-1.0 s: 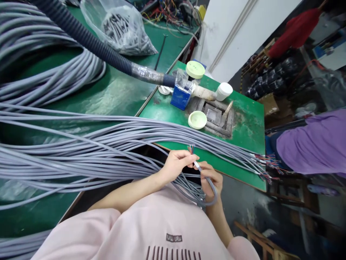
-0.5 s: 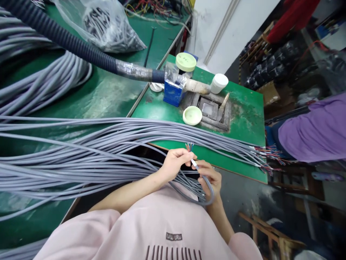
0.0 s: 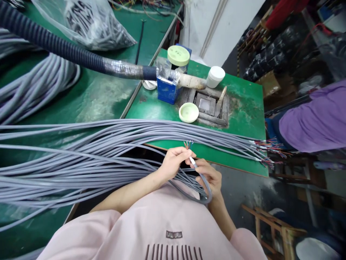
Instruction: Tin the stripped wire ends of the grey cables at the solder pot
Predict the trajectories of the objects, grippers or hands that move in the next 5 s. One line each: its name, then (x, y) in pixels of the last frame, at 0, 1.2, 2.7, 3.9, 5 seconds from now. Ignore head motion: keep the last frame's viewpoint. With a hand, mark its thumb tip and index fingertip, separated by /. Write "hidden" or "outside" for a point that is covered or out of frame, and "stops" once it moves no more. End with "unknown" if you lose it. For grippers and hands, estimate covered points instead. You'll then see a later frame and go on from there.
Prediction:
grey cable with stripped wire ends: hidden (248, 164) (197, 181) (225, 163) (215, 151)
left hand: (194, 151)/(191, 161) (199, 166)/(203, 161) (190, 157)/(189, 159) (215, 145)/(210, 150) (176, 135)/(174, 140)
right hand: (197, 178)/(196, 170) (239, 170)/(229, 173) (192, 162)/(182, 160) (216, 145)/(214, 150) (191, 112)/(192, 116)

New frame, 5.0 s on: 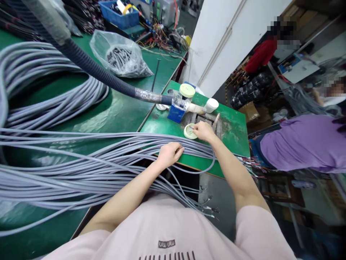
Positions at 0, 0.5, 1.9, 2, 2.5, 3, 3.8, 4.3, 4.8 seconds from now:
grey cable with stripped wire ends: (212, 163) (218, 154) (216, 156) (218, 157) (211, 177) (211, 179) (205, 188) (200, 180) (201, 176)
left hand: (183, 148)/(180, 152) (183, 148)/(181, 152) (183, 148)/(182, 151) (184, 149)/(181, 152) (206, 157)/(204, 154) (203, 154)/(202, 153) (208, 174)/(210, 176) (201, 163)/(202, 164) (196, 153)/(197, 157)
right hand: (194, 131)/(194, 134) (210, 124)/(210, 126) (209, 126)/(209, 129) (210, 127)/(211, 131) (204, 153)/(206, 160) (206, 158)/(202, 150) (212, 163)/(205, 161) (202, 152)/(200, 156) (198, 168)/(190, 167)

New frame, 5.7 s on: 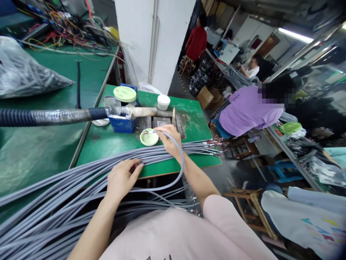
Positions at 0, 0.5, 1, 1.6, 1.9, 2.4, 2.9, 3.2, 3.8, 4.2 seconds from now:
grey cable with stripped wire ends: (182, 156) (180, 151) (177, 146) (183, 142) (184, 135) (180, 133) (187, 148) (169, 188) (173, 202) (176, 208)
left hand: (142, 164)/(140, 162) (144, 165)/(142, 163) (143, 165)/(142, 163) (143, 165)/(142, 163) (143, 164)/(142, 162) (143, 163)/(142, 162) (141, 162)/(143, 162) (148, 169)/(157, 164) (158, 184)/(165, 180) (160, 187)/(166, 183)
right hand: (158, 132)/(154, 131) (156, 130)/(154, 129) (152, 130)/(151, 131) (160, 124)/(158, 125) (170, 115)/(169, 116) (168, 116)/(167, 117) (170, 133)/(165, 129) (162, 181)/(153, 187) (169, 194)/(162, 202) (170, 196)/(162, 203)

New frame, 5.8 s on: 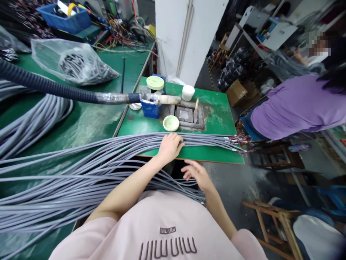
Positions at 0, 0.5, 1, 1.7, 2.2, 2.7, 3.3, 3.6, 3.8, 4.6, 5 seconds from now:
grey cable with stripped wire ends: hidden (214, 166) (186, 158) (180, 156) (177, 156) (190, 171) (188, 172) (194, 152) (194, 147) (195, 144) (201, 136)
left hand: (184, 143)/(182, 143) (184, 166)/(184, 164) (177, 149)/(177, 149) (174, 142)/(173, 140) (173, 140)/(172, 140) (179, 152)/(180, 152) (176, 144)/(176, 147) (168, 143)/(168, 142) stops
right hand: (190, 167)/(185, 163) (219, 151)/(213, 148) (186, 161)/(181, 159) (178, 158)/(175, 156) (176, 157)/(173, 155) (180, 146)/(174, 149) (179, 143)/(179, 148) (176, 122)/(179, 127) (173, 118)/(175, 123) (173, 118)/(175, 122) (187, 111)/(189, 115)

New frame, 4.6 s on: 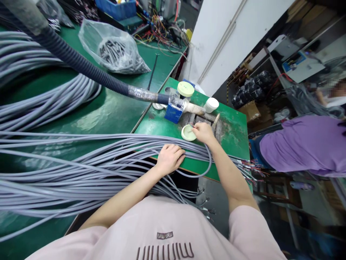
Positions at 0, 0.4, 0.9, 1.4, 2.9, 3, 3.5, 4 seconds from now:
grey cable with stripped wire ends: (210, 160) (215, 153) (213, 152) (218, 154) (205, 177) (207, 171) (208, 163) (220, 153)
left hand: (185, 155)/(185, 153) (185, 154)/(185, 152) (185, 154)/(185, 152) (185, 154)/(185, 152) (191, 144)/(190, 146) (190, 146)/(189, 146) (176, 151)/(177, 147) (176, 151)/(178, 146)
right hand: (193, 128)/(194, 132) (208, 124)/(208, 129) (206, 125)/(206, 128) (208, 124)/(210, 130) (192, 140)/(192, 145) (194, 135)/(194, 140) (189, 130)/(188, 129) (207, 123)/(208, 126)

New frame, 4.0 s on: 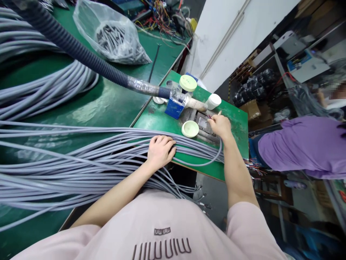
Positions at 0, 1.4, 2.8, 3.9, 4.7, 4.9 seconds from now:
grey cable with stripped wire ends: (220, 151) (218, 169) (199, 198) (186, 187) (233, 154) (225, 146)
left hand: (176, 148)/(178, 143) (179, 149)/(180, 147) (208, 183)/(205, 185) (189, 166)/(191, 168) (171, 146)/(172, 143) (169, 144)/(170, 141)
right hand: (208, 120)/(209, 123) (210, 136)/(214, 147) (205, 165)/(203, 168) (196, 156)/(194, 157) (216, 129)/(210, 127) (207, 123)/(202, 124)

